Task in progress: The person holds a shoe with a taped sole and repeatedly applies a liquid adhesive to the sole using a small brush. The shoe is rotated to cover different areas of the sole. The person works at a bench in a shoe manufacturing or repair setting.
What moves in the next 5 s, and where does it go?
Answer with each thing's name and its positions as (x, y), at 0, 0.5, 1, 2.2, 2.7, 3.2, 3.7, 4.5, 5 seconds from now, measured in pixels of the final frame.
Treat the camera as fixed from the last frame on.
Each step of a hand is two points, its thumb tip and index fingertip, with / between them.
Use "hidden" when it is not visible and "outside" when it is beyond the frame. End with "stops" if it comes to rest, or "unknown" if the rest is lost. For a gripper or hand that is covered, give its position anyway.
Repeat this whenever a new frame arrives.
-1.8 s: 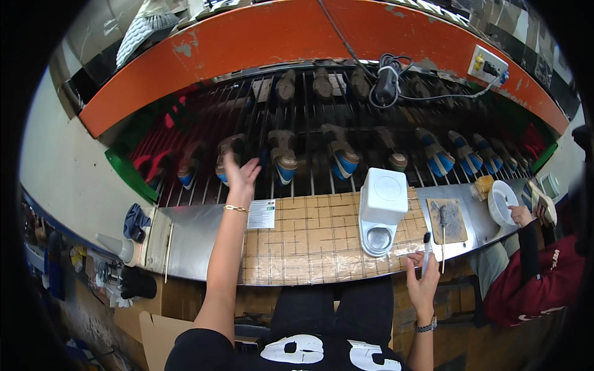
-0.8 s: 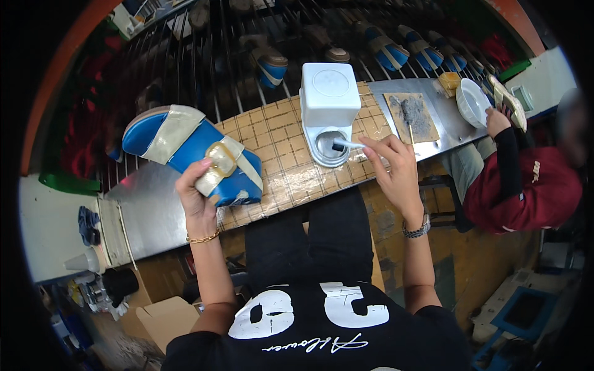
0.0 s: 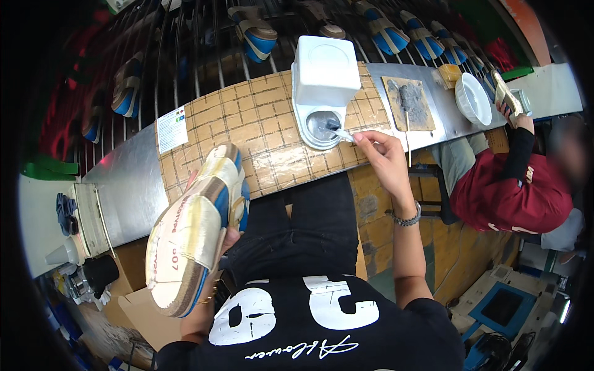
pale blue glue brush with black bristles: (345, 135) (383, 111) (347, 112) (353, 128) (342, 151) (344, 196) (322, 239) (274, 197) (281, 208)
cream sandal on blue last: (197, 227) (275, 184) (310, 178) (302, 172) (289, 163) (282, 167) (263, 172) (220, 155) (232, 160)
left hand: (241, 224)/(191, 170) (276, 181)/(232, 143) (288, 183)/(232, 138) (293, 185)/(237, 134) (303, 180)/(245, 119) (270, 159)/(186, 135) (251, 149)/(191, 131) (227, 133)/(153, 120) (236, 135)/(159, 119)
right hand: (357, 138)/(353, 140) (400, 122)/(411, 109) (377, 122)/(383, 104) (387, 134)/(388, 113) (376, 160)/(381, 141) (374, 191)/(372, 174) (353, 229)/(339, 224) (305, 194)/(298, 177) (310, 201)/(299, 196)

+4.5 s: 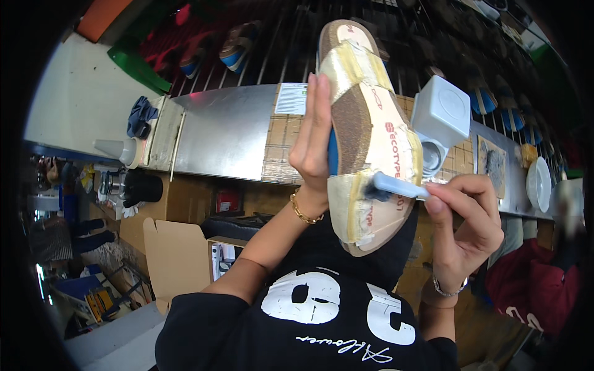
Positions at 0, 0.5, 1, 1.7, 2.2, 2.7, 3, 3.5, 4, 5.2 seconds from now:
pale blue glue brush with black bristles: (404, 189) (410, 199) (406, 222) (402, 240) (382, 264) (399, 231) (400, 236) (468, 187) (439, 166) (460, 167)
cream sandal on blue last: (368, 137) (381, 145) (387, 159) (383, 166) (368, 160) (357, 174) (350, 178) (329, 145) (327, 167) (422, 187)
left hand: (372, 124)/(322, 78) (383, 129)/(334, 79) (391, 136)/(342, 81) (379, 141)/(353, 83) (365, 139)/(344, 89) (371, 151)/(359, 104) (354, 144)/(359, 110) (324, 163)/(325, 126) (281, 111)/(368, 127) (399, 189)/(417, 176)
right hand: (425, 198)/(433, 181) (427, 205)/(438, 191) (423, 221)/(434, 208) (423, 252)/(431, 229) (406, 261)/(409, 245) (414, 239)/(416, 228) (416, 236)/(421, 221) (463, 195)/(466, 182) (449, 171)/(450, 169) (480, 179)/(490, 166)

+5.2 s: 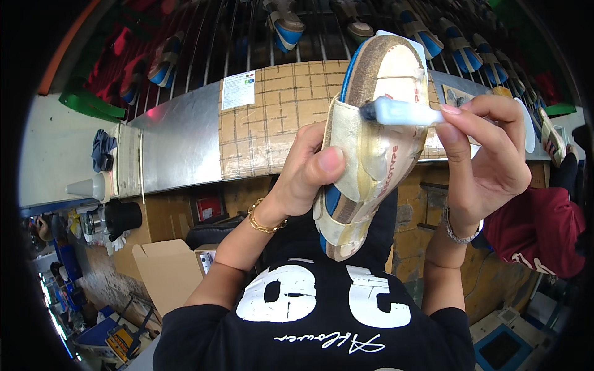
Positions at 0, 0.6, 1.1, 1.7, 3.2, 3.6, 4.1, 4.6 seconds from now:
pale blue glue brush with black bristles: (410, 114) (411, 152) (403, 164) (383, 136) (375, 192) (369, 137) (364, 206) (364, 230)
cream sandal on blue last: (371, 147) (365, 151) (355, 156) (329, 146) (318, 158) (310, 153) (279, 134) (296, 140)
left hand: (331, 155)/(371, 137) (330, 145)/(371, 144) (314, 110)/(383, 114) (255, 82)/(347, 73) (215, 98)/(307, 62) (209, 97)/(281, 57) (189, 103)/(254, 62) (219, 83)/(298, 64)
right hand: (439, 124)/(446, 105) (430, 150)/(437, 129) (430, 159)/(430, 137) (405, 133)/(406, 119) (402, 190)/(395, 165) (397, 153)/(394, 136) (387, 197)/(382, 177) (384, 212)/(376, 200)

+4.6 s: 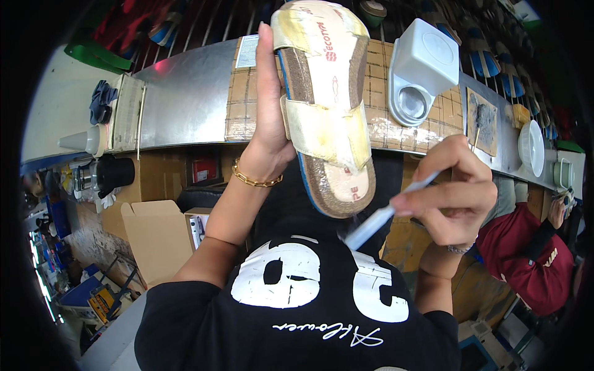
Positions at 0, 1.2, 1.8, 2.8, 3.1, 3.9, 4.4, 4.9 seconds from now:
pale blue glue brush with black bristles: (381, 219) (372, 127) (454, 111) (405, 131) (397, 118) (416, 107) (424, 115) (440, 119)
cream sandal on blue last: (325, 107) (353, 109) (224, 28) (203, 3) stops
cream sandal on blue last: outside outside outside outside outside (277, 75) (281, 113) (372, 135)
left hand: (244, 34)/(333, 30) (296, 30)/(363, 46) (194, 20)/(237, 15) outside (281, 1)/outside (148, 205)/(241, 6) (342, 132)/(272, 38) (350, 118)/(332, 75)
right hand: (403, 203)/(401, 189) (411, 117)/(408, 103) (451, 126)/(457, 117) (413, 138)/(412, 127) (402, 133)/(399, 119) (435, 121)/(436, 113) (436, 123)/(430, 124) (461, 132)/(472, 116)

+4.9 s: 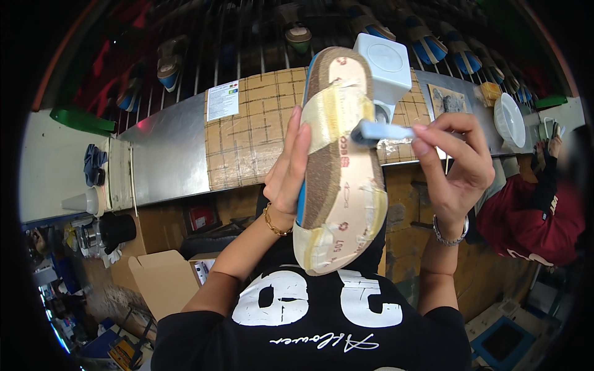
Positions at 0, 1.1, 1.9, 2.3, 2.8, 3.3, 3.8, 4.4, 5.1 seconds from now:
pale blue glue brush with black bristles: (390, 133) (405, 144) (384, 130) (385, 156) (370, 217) (366, 163) (361, 183) (359, 251) (363, 236)
cream sandal on blue last: (340, 160) (352, 162) (337, 146) (334, 150) (329, 156) (315, 146) (322, 147) (329, 161) (328, 151)
left hand: (313, 150)/(291, 113) (321, 165)/(322, 138) (304, 141)/(279, 108) (304, 141)/(272, 106) (311, 133)/(268, 96) (309, 116)/(249, 83) (309, 109)/(243, 73) (298, 119)/(265, 74) (307, 125)/(265, 72)
right hand: (415, 138)/(420, 120) (430, 146)/(433, 127) (418, 144)/(418, 120) (416, 158)/(417, 138) (396, 210)/(397, 196) (389, 166)/(391, 145) (386, 183)/(387, 161) (378, 244)/(380, 230) (391, 231)/(379, 215)

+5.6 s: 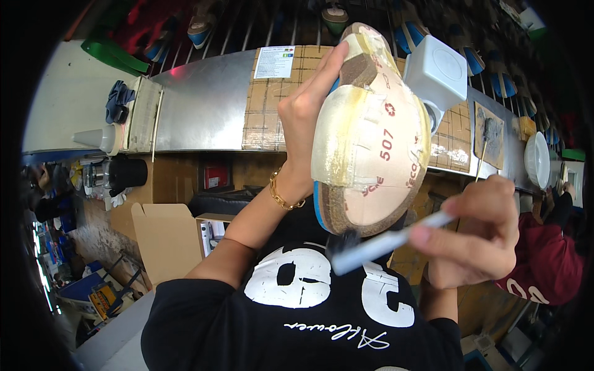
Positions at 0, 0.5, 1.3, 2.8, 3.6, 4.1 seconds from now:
pale blue glue brush with black bristles: (385, 243) (391, 226) (406, 217) (442, 113) (451, 153) (446, 161)
cream sandal on blue last: (371, 132) (349, 136) (337, 146) (409, 142) (412, 147) (416, 150)
left hand: (360, 105)/(344, 46) (361, 115)/(353, 66) (347, 111)/(346, 69) (371, 130)/(405, 126) (381, 157)/(408, 141) (382, 135)/(418, 132)
right hand: (415, 245)/(419, 233) (415, 214)/(413, 194) (424, 211)/(428, 195) (470, 136)/(478, 115) (469, 159)/(478, 138) (467, 165)/(476, 147)

